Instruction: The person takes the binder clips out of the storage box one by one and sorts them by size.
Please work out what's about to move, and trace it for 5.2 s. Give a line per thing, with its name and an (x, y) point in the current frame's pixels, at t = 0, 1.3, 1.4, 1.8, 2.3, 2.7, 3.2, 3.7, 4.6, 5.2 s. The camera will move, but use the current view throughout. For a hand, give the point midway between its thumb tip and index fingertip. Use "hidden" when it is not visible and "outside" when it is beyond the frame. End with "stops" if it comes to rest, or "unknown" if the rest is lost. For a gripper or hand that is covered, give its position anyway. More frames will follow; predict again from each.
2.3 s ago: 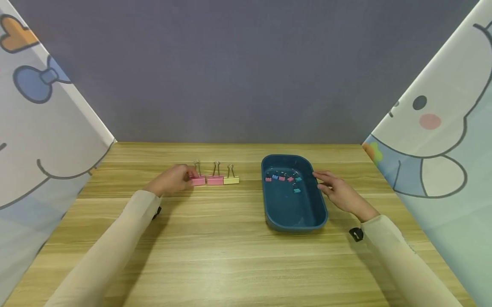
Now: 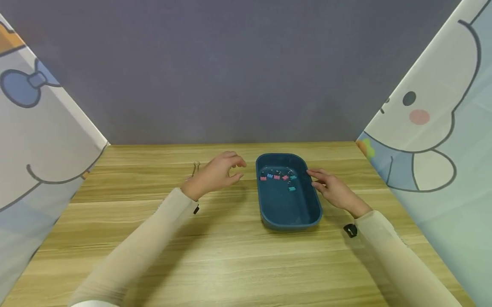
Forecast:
small pink binder clip: (263, 178) hidden hidden hidden hidden hidden hidden hidden hidden (268, 167)
left hand: (242, 173) (272, 182) (272, 181) (270, 183) (267, 181) (263, 182) (265, 179) (266, 176) (267, 177) (267, 168)

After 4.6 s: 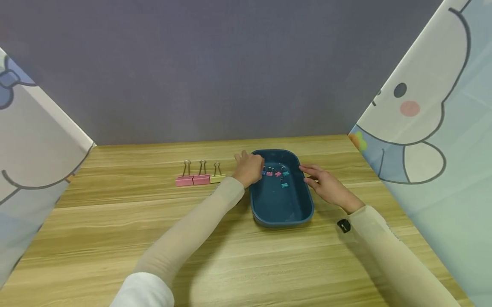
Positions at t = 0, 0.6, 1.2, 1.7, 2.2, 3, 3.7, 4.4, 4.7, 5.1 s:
small pink binder clip: hidden (260, 164) (264, 160) (256, 159) (232, 163) (178, 167) (176, 185) (219, 191) stops
left hand: (259, 174) (259, 166) (263, 159) (256, 161) (231, 164) (172, 171) (173, 191) (218, 195) (220, 196) (223, 194)

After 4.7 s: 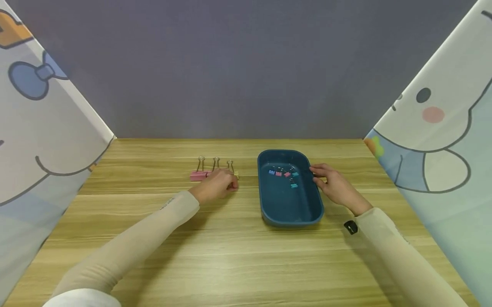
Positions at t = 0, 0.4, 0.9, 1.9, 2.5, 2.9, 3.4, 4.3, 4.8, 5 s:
left hand: (233, 193) (236, 192) (248, 176) (289, 183) (295, 179) (297, 180) (295, 187) (294, 193) (293, 197) (292, 198)

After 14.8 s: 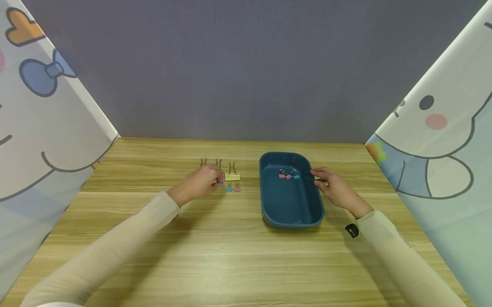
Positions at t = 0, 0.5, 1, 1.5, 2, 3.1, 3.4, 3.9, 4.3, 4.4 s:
left hand: (217, 186) (216, 194) (216, 194) (222, 187) (238, 180) (281, 171) (287, 170) (287, 173) stops

